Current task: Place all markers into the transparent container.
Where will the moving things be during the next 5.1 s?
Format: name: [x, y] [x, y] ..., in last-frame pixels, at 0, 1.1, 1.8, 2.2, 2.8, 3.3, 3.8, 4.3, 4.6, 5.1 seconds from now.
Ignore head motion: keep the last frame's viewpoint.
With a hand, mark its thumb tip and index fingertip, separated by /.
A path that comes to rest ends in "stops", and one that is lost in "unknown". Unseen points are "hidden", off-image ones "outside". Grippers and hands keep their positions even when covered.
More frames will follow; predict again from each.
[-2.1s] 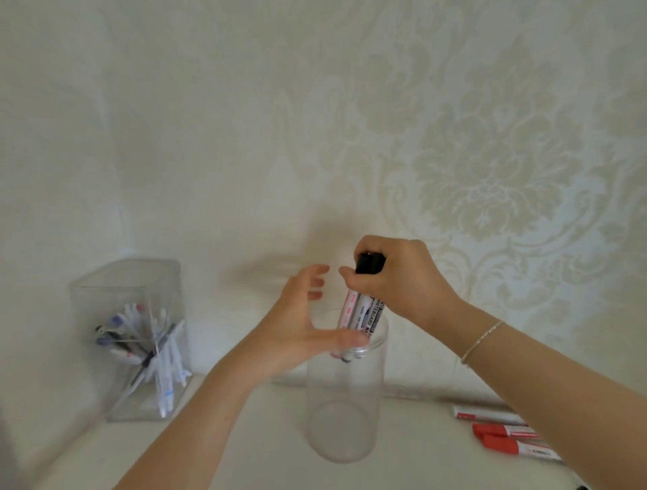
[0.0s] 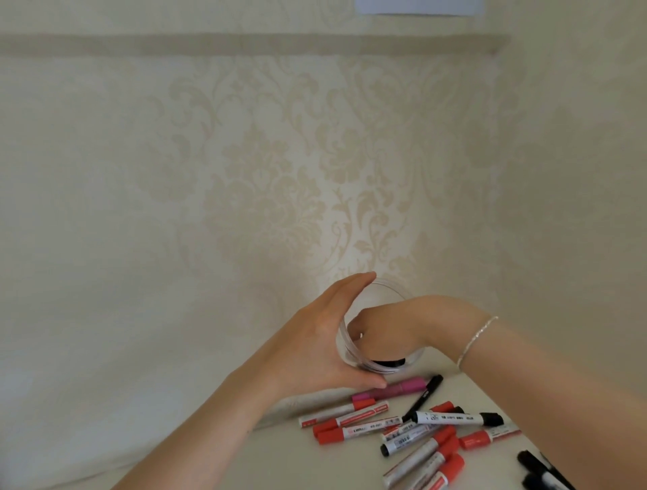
transparent round container: [376, 325] [331, 366] [334, 361] [327, 352] [319, 355] [308, 352] [306, 359] [303, 354] [303, 356] [301, 364]
bunch of black and light-blue capped markers: [384, 359] [335, 396] [345, 392] [343, 380] [325, 391] [321, 380] [317, 388] [317, 381] [314, 393] [314, 391]
pink marker: [390, 390] [394, 389] [383, 262] [331, 330] [306, 383] [293, 386] [288, 392] [288, 388] [293, 390] [287, 397]
pair of red-capped markers: [355, 424] [355, 424] [355, 424] [355, 424] [355, 424] [348, 428] [332, 425] [372, 260] [291, 368] [306, 384]
left hand: [389, 389]/[384, 272] [337, 438]/[328, 310] [345, 430]/[331, 313] [344, 422]/[320, 308] [336, 419]/[317, 308] [321, 418]/[300, 310] [317, 426]/[299, 314] [320, 417]/[296, 309] [320, 426]/[302, 307] [314, 430]/[296, 321]
right hand: [356, 352]/[355, 346] [417, 387]/[392, 379] [406, 258]/[398, 252] [342, 322]/[337, 307] [313, 374]/[283, 382] [366, 429]/[344, 411] [345, 411]/[332, 399] [355, 298]/[347, 261] [294, 367]/[301, 383] [313, 307]/[291, 315]

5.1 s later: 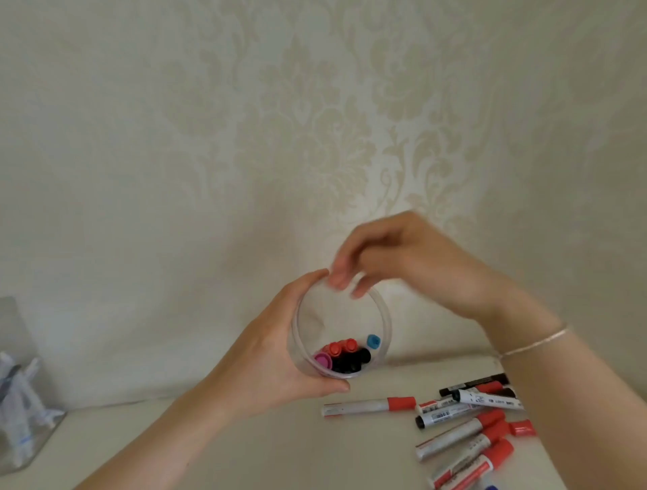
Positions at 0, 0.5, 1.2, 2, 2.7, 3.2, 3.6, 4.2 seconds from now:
transparent round container: [340, 326] [339, 332] [367, 326] [433, 337] [478, 346] [467, 339] [467, 335] [457, 332]
bunch of black and light-blue capped markers: [353, 359] [351, 365] [382, 360] [448, 373] [492, 383] [480, 374] [479, 369] [469, 367]
pink marker: [321, 361] [320, 367] [351, 363] [416, 373] [459, 378] [449, 370] [446, 365] [438, 362]
pair of red-capped markers: [342, 348] [340, 354] [373, 349] [439, 361] [481, 369] [469, 360] [466, 355] [459, 352]
red-capped white marker: [368, 406] [360, 398] [367, 307] [437, 345] [475, 355] [467, 348] [465, 344] [457, 341]
bunch of red and black capped markers: [465, 404] [465, 404] [465, 404] [465, 404] [487, 407] [482, 399] [457, 400] [445, 392]
left hand: [350, 399]/[337, 278] [347, 404]/[335, 284] [383, 402]/[362, 272] [439, 413]/[426, 288] [485, 421]/[477, 294] [474, 412]/[463, 287] [472, 407]/[462, 283] [459, 402]/[457, 285]
right hand: [358, 264]/[332, 271] [391, 387]/[385, 389] [376, 307]/[360, 305] [537, 360]/[501, 344] [537, 410]/[525, 398] [520, 389]/[512, 377] [487, 395]/[453, 354] [469, 379]/[457, 360]

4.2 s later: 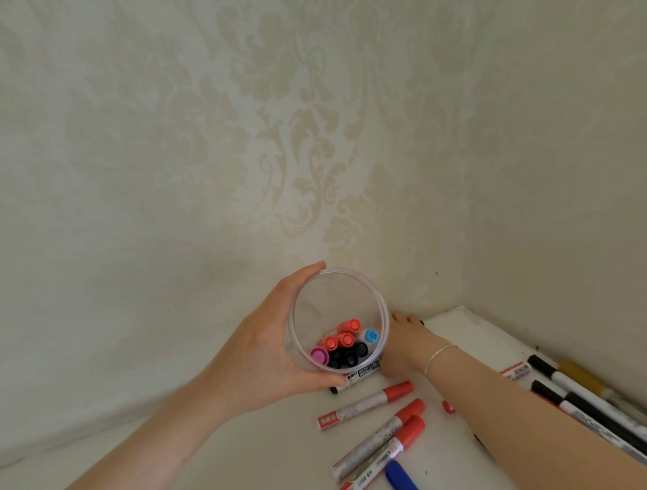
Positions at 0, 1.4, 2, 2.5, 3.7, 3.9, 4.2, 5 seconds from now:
transparent round container: [337, 320] [331, 324] [302, 307] [306, 303] [328, 299] [329, 301] [323, 303] [319, 302]
bunch of black and light-blue capped markers: [349, 355] [345, 359] [322, 337] [324, 332] [350, 326] [352, 329] [346, 329] [344, 329]
pink marker: [318, 356] [314, 362] [290, 347] [290, 345] [319, 335] stops
pair of red-capped markers: [338, 341] [333, 347] [308, 333] [310, 327] [337, 322] [339, 324] [332, 326] hidden
red-capped white marker: [349, 326] [345, 332] [319, 316] [317, 313] [351, 300] [354, 302] [347, 304] hidden
bunch of red and black capped markers: [362, 373] [385, 347] [341, 233] [310, 281] [320, 311] [320, 313] [315, 315] [314, 323]
thin black marker: [399, 353] [399, 353] [399, 353] [399, 353] [399, 353] [397, 350] [386, 273] hidden
left hand: [343, 392]/[332, 272] [340, 399]/[323, 275] [323, 382]/[289, 265] [330, 368]/[289, 255] [348, 361]/[309, 253] [346, 363]/[310, 256] [341, 362]/[303, 258] [347, 363]/[303, 250]
right hand: [385, 356]/[375, 338] [360, 325]/[360, 328] [391, 192]/[375, 195] [316, 261]/[318, 260] [412, 287]/[392, 280] [432, 342]/[407, 336] [406, 267]/[396, 265] [298, 311]/[282, 298]

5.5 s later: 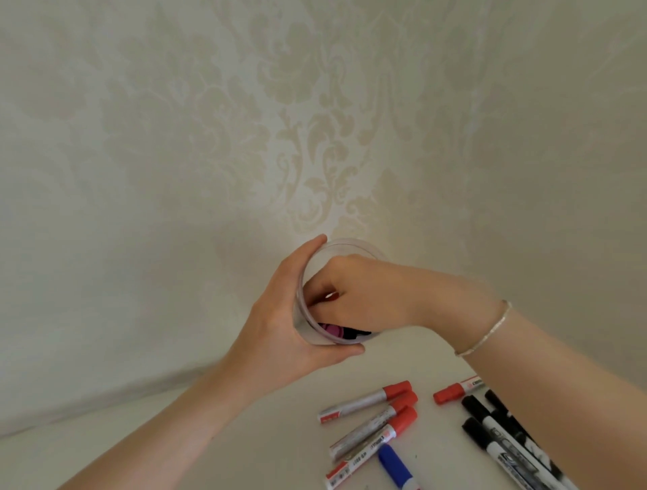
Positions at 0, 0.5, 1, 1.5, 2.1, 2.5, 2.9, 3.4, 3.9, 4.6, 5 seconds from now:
transparent round container: [338, 295] [324, 316] [316, 351] [306, 354] [303, 352] [306, 350] [295, 342] [297, 337] [300, 339] [312, 338] [315, 339]
bunch of black and light-blue capped markers: [354, 332] [345, 350] [337, 389] [326, 390] [322, 387] [326, 386] [315, 374] [314, 366] [316, 369] [333, 365] [336, 369]
pink marker: [333, 329] [312, 356] [302, 395] [292, 395] [290, 393] [293, 391] [284, 380] [285, 374] [289, 375] [311, 367] [314, 373]
pair of red-capped markers: hidden [336, 338] [328, 376] [318, 377] [314, 375] [317, 373] [306, 363] hidden hidden hidden hidden
red-capped white marker: hidden [352, 315] [346, 354] [333, 356] [329, 354] [333, 353] [320, 343] [319, 341] [319, 340] hidden hidden
bunch of red and black capped markers: [318, 324] [314, 337] [305, 373] [295, 375] [293, 372] [297, 370] [286, 361] [288, 360] [291, 357] [302, 347] [303, 351]
bunch of three red-capped markers: [370, 425] [370, 425] [361, 420] [342, 404] [357, 383] [364, 372] [364, 278] [333, 330] [303, 327] [297, 324] [293, 341]
left hand: [360, 361]/[330, 242] [341, 382]/[303, 268] [330, 421]/[293, 298] [326, 421]/[287, 301] [319, 413]/[283, 303] [315, 414]/[286, 304] [306, 403]/[273, 298] [309, 396]/[271, 296] [315, 398]/[277, 297] [337, 393]/[297, 288] [341, 395]/[300, 289]
right hand: [308, 305]/[306, 330] [408, 285]/[379, 285] [397, 425]/[375, 391] [370, 399]/[365, 379] [389, 400]/[363, 367] [377, 375]/[372, 358] [389, 279]/[383, 260] [360, 302]/[354, 305] [324, 307]/[324, 296] [308, 328]/[291, 298] [315, 321]/[288, 316]

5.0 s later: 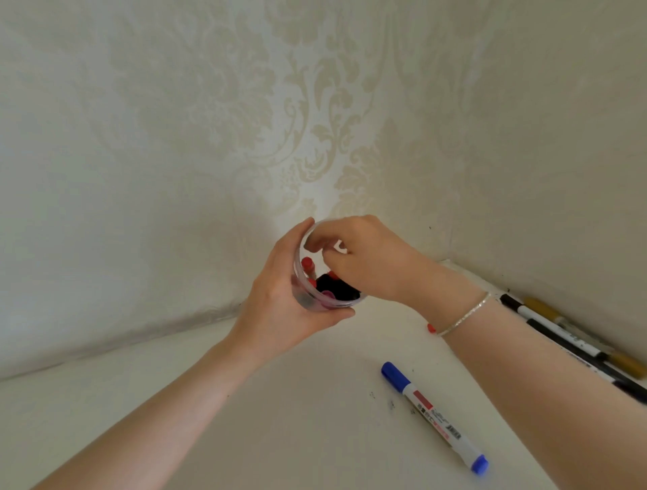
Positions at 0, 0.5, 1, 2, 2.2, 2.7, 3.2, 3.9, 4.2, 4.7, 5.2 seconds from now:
transparent round container: [328, 268] [333, 271] [325, 272] [359, 280] [399, 277] [465, 293] [448, 282] [428, 268] [427, 271] [425, 268] [421, 264]
bunch of black and light-blue capped markers: [347, 292] [350, 302] [342, 300] [379, 305] [418, 305] [484, 323] [463, 308] [446, 290] [447, 289] [444, 284] [441, 281]
pink marker: [328, 296] [332, 300] [322, 301] [351, 311] [387, 310] [452, 325] [436, 310] [419, 296] [423, 294] hidden hidden
pair of red-capped markers: hidden hidden hidden [365, 284] [400, 285] [465, 300] [447, 288] [429, 274] hidden hidden hidden
red-capped white marker: hidden hidden hidden hidden [423, 276] [491, 292] [470, 281] [450, 266] hidden hidden hidden
bunch of red and black capped markers: [317, 278] hidden hidden [346, 295] [381, 293] [446, 307] [431, 294] [413, 281] [416, 281] hidden hidden
bunch of three red-capped markers: [309, 267] [317, 285] [310, 275] [352, 275] [389, 273] [456, 288] [438, 277] [417, 266] [415, 266] hidden hidden
bunch of four black-capped markers: [503, 372] [503, 372] [503, 372] [503, 372] [503, 372] [512, 379] [490, 340] [514, 184] [478, 203] [438, 226] [440, 229]
left hand: [351, 315]/[314, 223] [353, 325]/[321, 225] [346, 323]/[314, 222] [369, 330]/[342, 238] [405, 326]/[379, 233] [475, 341]/[451, 242] [468, 323]/[431, 234] [440, 310]/[408, 225] [447, 308]/[410, 223] [439, 303]/[410, 214] [437, 301]/[402, 209]
right hand: [328, 250]/[303, 248] [312, 270]/[293, 274] [312, 265]/[308, 269] [375, 248]/[339, 258] [466, 231]/[440, 239] [492, 378]/[508, 359] [487, 338]/[477, 319] [487, 172]/[495, 181] [446, 199]/[456, 222] [400, 245]/[404, 250] [399, 243]/[406, 240]

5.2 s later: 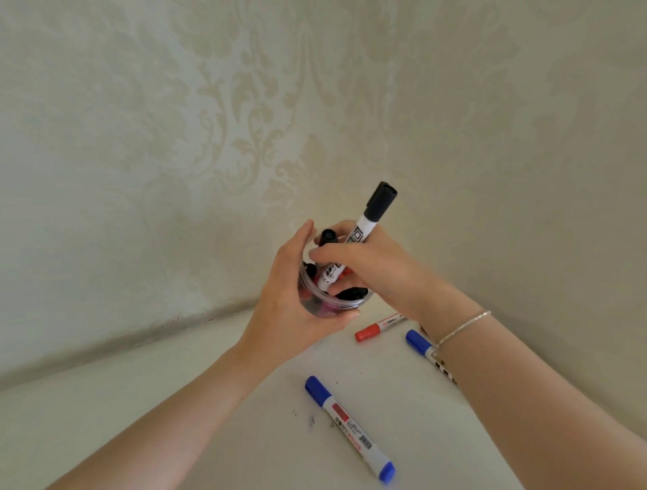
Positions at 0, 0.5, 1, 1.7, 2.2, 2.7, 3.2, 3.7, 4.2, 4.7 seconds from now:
transparent round container: [334, 277] [335, 275] [330, 277] [326, 278] [325, 282] [325, 280] [321, 277] [312, 277] stops
bunch of black and light-blue capped markers: [353, 293] [353, 290] [347, 294] [340, 295] [340, 295] [339, 295] [339, 295] [329, 294] [323, 297] hidden
pink marker: hidden hidden [327, 302] [323, 304] [320, 304] [317, 304] [314, 305] [305, 305] [309, 303] hidden
bunch of four black-capped markers: [346, 242] [368, 222] [335, 257] [315, 274] [319, 270] [320, 275] [312, 266] [300, 265] [303, 265] [314, 272]
red-capped white marker: [381, 326] [381, 326] [381, 326] [381, 326] [381, 326] [381, 326] [381, 326] [377, 230] [291, 211] hidden
left hand: [352, 312]/[313, 224] [352, 307]/[317, 228] [347, 310]/[309, 232] [345, 310]/[307, 232] [346, 315]/[308, 232] [345, 309]/[306, 232] [335, 313]/[300, 236] [325, 309]/[288, 237] [332, 312]/[292, 234] [337, 322]/[304, 230]
right hand: [308, 257]/[314, 255] [333, 235]/[342, 227] [313, 258]/[327, 248] [321, 257]/[314, 250] [312, 274]/[300, 263] [312, 277]/[285, 271] [377, 274]/[352, 258] [382, 226]/[379, 214] [303, 226]/[315, 196] [297, 253]/[306, 274]

